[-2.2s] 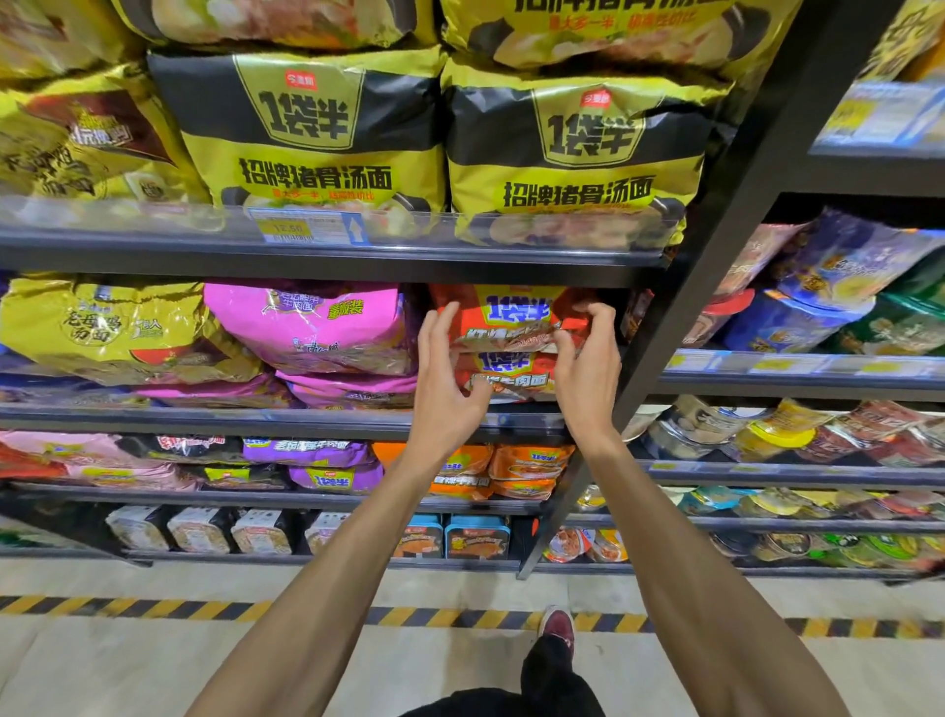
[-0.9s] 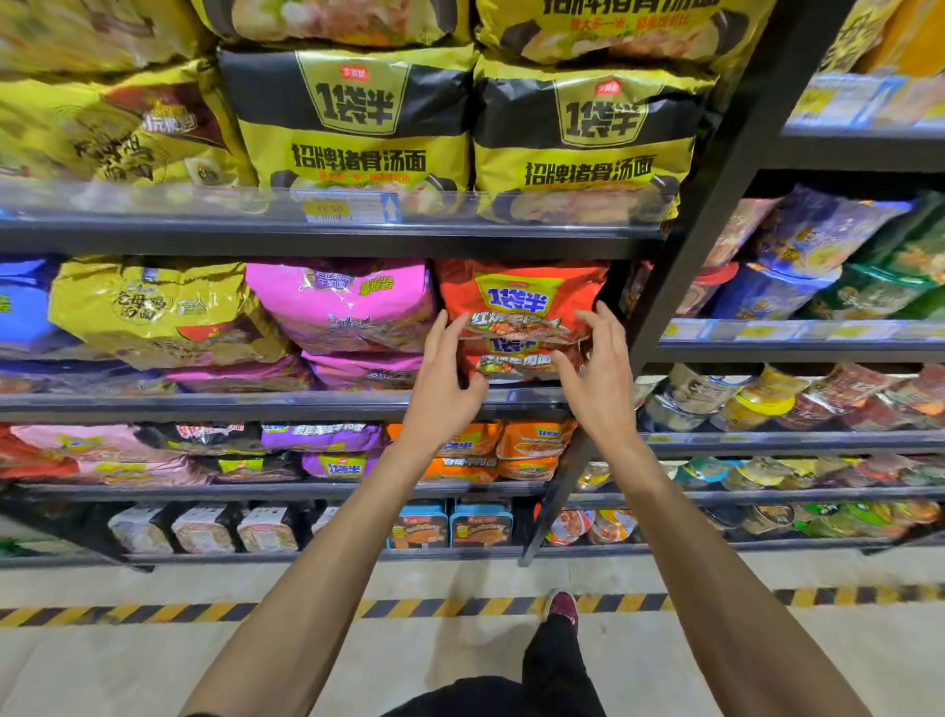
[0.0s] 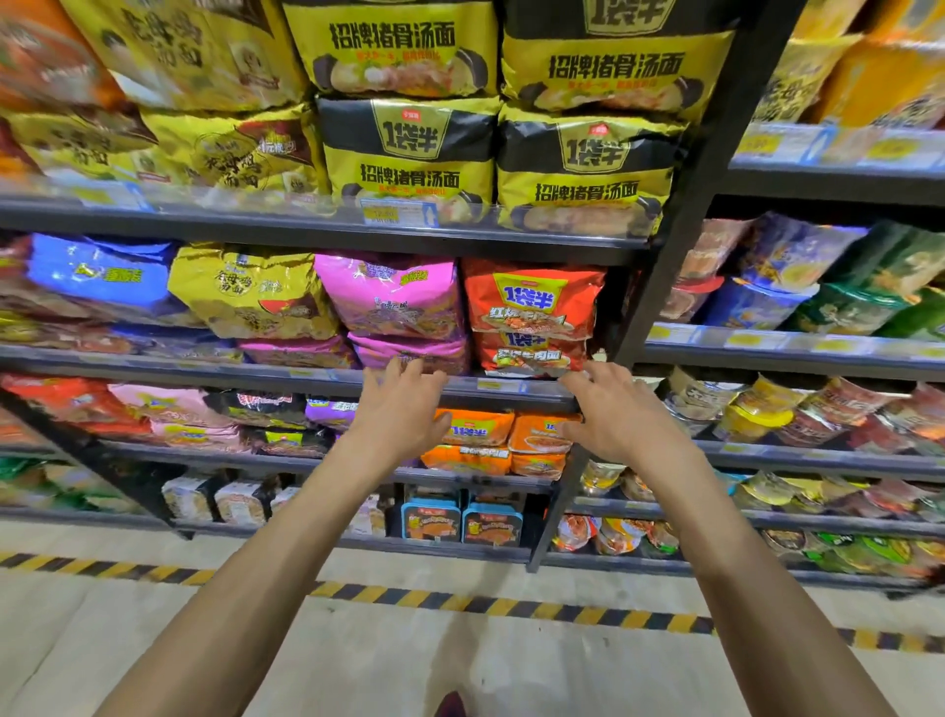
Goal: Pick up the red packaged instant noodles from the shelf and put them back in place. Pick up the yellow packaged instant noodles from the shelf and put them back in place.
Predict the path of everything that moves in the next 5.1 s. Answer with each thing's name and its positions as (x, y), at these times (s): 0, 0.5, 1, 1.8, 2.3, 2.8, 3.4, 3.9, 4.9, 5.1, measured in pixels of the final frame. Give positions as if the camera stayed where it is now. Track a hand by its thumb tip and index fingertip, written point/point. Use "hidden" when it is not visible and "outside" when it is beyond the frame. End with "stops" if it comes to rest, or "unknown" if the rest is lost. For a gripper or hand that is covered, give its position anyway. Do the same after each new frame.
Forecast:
left hand: (447, 413)/(438, 377) (318, 541)/(297, 499) outside unknown
right hand: (560, 424)/(563, 373) (483, 507)/(471, 452) (65, 702)/(67, 590) unknown

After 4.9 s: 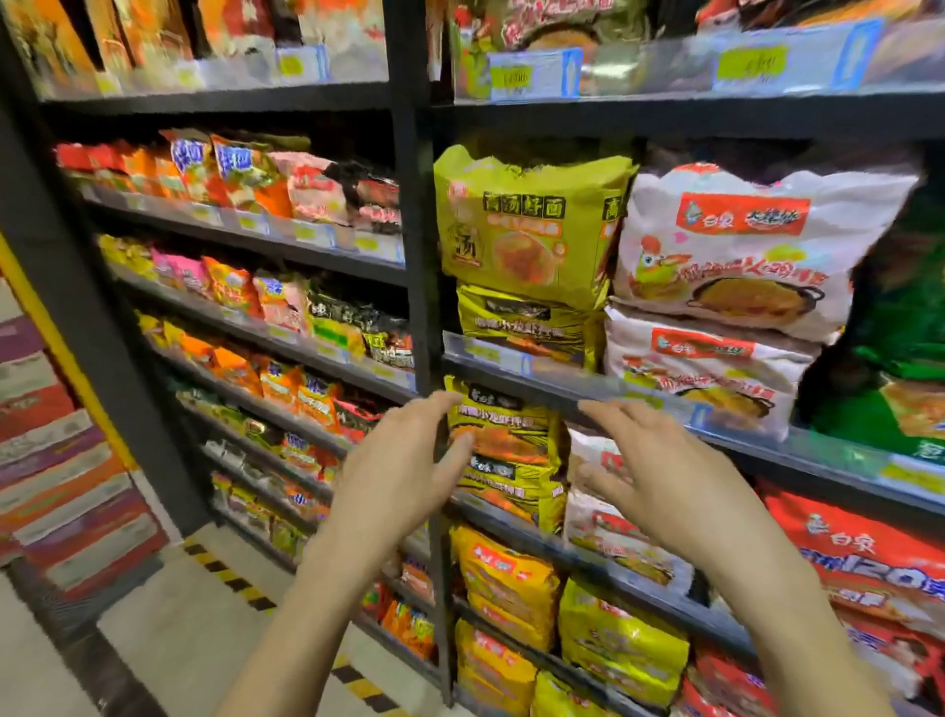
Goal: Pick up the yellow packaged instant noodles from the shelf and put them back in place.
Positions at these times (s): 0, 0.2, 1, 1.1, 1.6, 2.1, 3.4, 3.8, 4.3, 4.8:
yellow instant noodle multipack: (532, 226) (532, 226) (521, 223) (524, 222) (534, 220) (541, 223) (530, 235) (519, 239) (509, 242) (476, 272)
left hand: (472, 429)/(462, 387) (449, 346)/(451, 316) (478, 272)/(444, 201) (479, 276)/(441, 204) (502, 265)/(455, 194) (515, 278)/(468, 198) (494, 297)/(437, 218) (483, 297)/(430, 224) (455, 304)/(412, 232) (417, 344)/(369, 265)
right hand: (576, 457)/(575, 385) (540, 369)/(554, 298) (533, 265)/(582, 195) (547, 266)/(587, 198) (577, 258)/(613, 198) (535, 272)/(606, 192) (549, 298)/(591, 228) (537, 301)/(575, 236) (524, 309)/(568, 232) (493, 354)/(545, 270)

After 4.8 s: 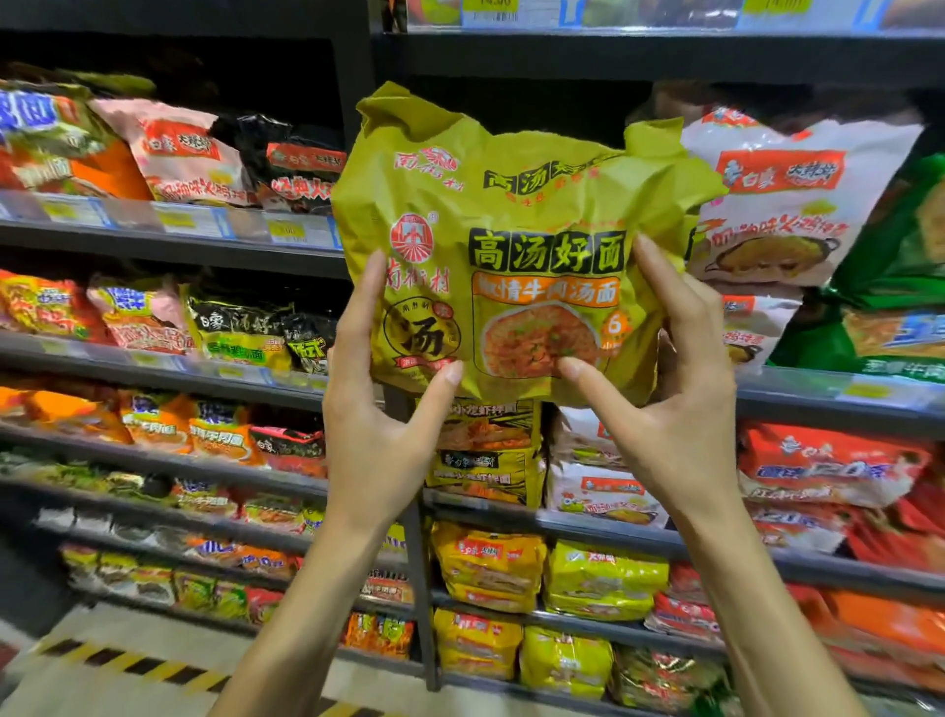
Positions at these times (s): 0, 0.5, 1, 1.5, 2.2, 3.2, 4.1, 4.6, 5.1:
yellow instant noodle multipack: (517, 259) (775, 537) hidden hidden outside outside outside outside outside
left hand: (451, 363)/(375, 266) (646, 643)/(588, 511) outside outside outside outside outside outside outside
right hand: (566, 360)/(639, 252) (846, 676)/outside unknown

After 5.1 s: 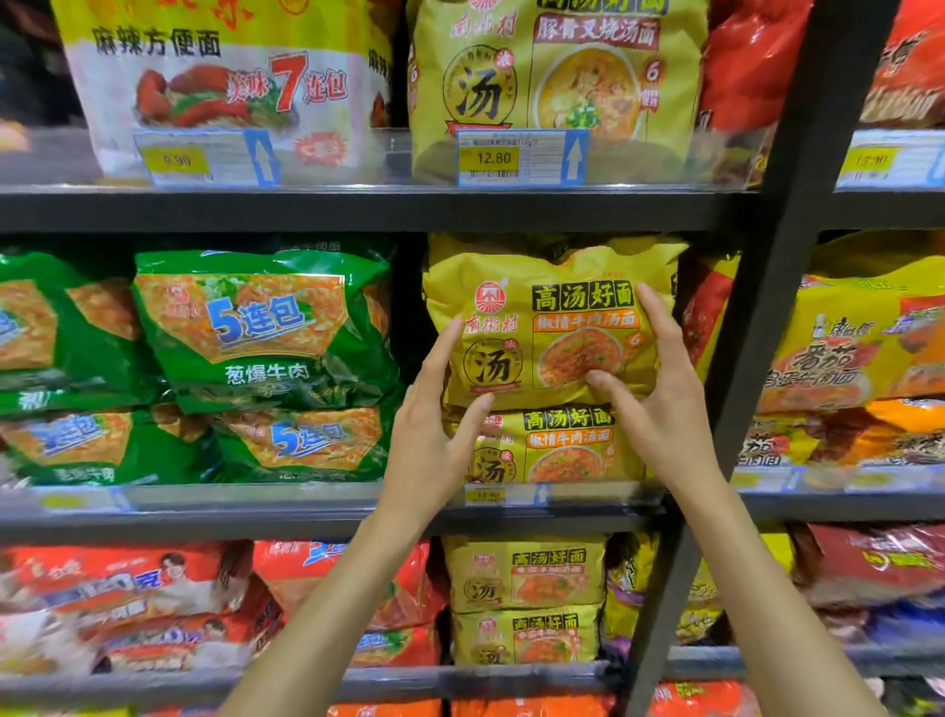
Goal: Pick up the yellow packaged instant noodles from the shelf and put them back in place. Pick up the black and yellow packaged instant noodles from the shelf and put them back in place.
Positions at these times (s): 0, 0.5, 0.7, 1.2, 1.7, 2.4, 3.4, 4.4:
left hand: (487, 395)/(454, 318) (475, 410)/(450, 322) (475, 422)/(451, 326) (468, 434)/(454, 334) (390, 514)/(387, 456) (419, 686)/(389, 584) unknown
right hand: (589, 374)/(641, 287) (600, 391)/(646, 293) (600, 400)/(648, 298) (609, 423)/(653, 307) (621, 475)/(638, 367) outside/(637, 557) unknown

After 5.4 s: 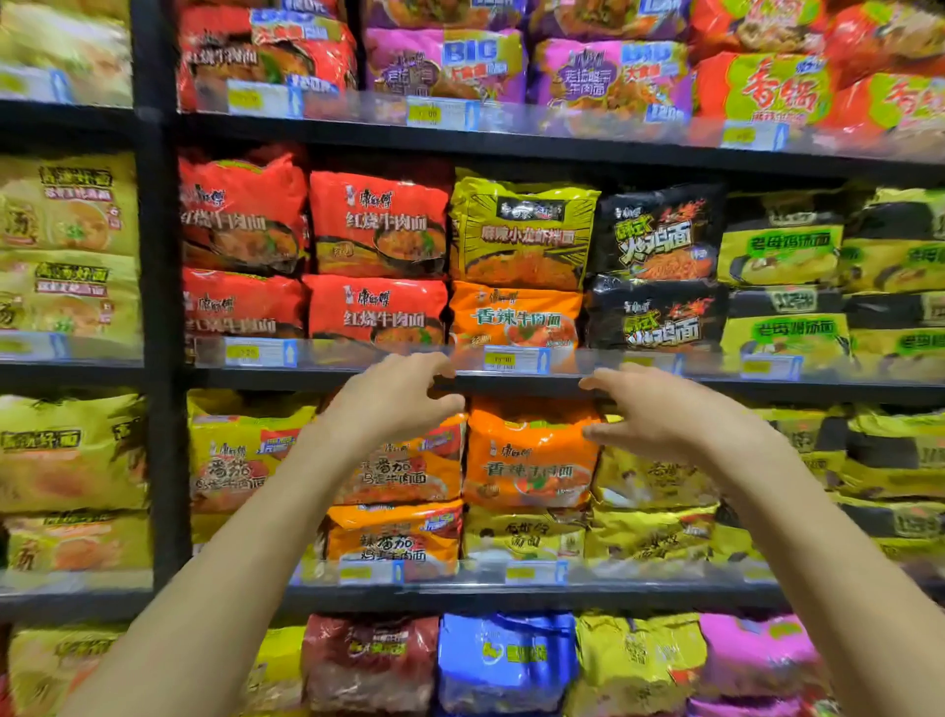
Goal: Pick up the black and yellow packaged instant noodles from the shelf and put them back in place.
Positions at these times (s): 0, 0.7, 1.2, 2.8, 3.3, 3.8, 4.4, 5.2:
left hand: (464, 395)/(453, 366) (483, 267)/(463, 214) (503, 263)/(468, 190) unknown
right hand: (578, 427)/(575, 375) (570, 269)/(581, 215) (547, 258)/(577, 193) unknown

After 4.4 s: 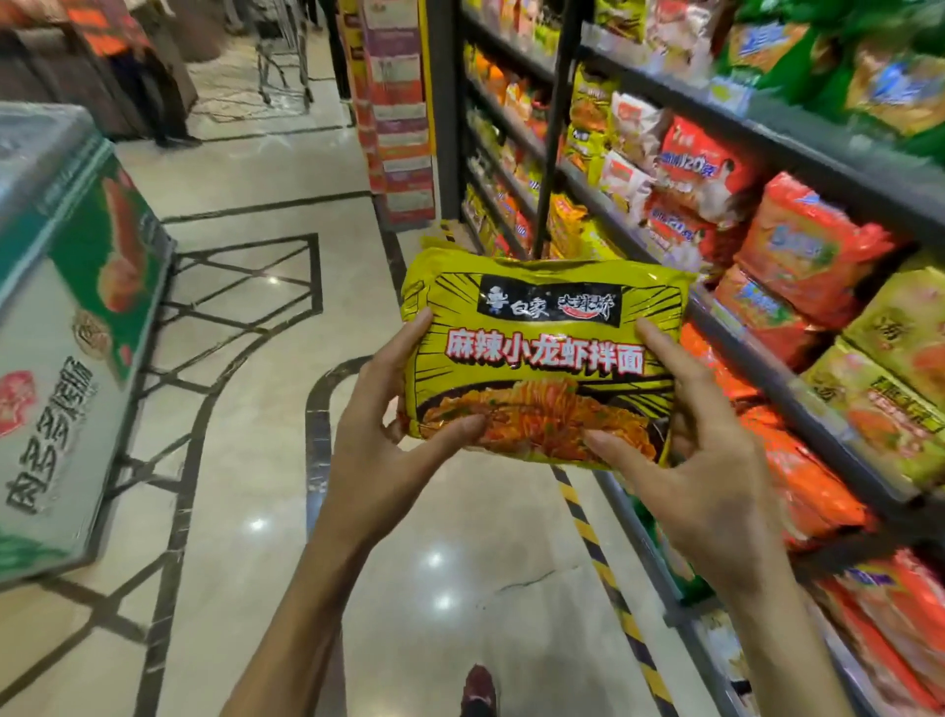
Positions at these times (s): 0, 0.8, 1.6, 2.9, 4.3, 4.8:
black and yellow instant noodle multipack: (543, 355) (397, 179) (470, 83) outside outside outside
left hand: (479, 418)/(426, 312) (368, 209)/(345, 167) (446, 108)/(442, 69) outside outside outside
right hand: (589, 439)/(642, 320) (422, 219)/(437, 148) (477, 115)/(500, 62) outside outside outside

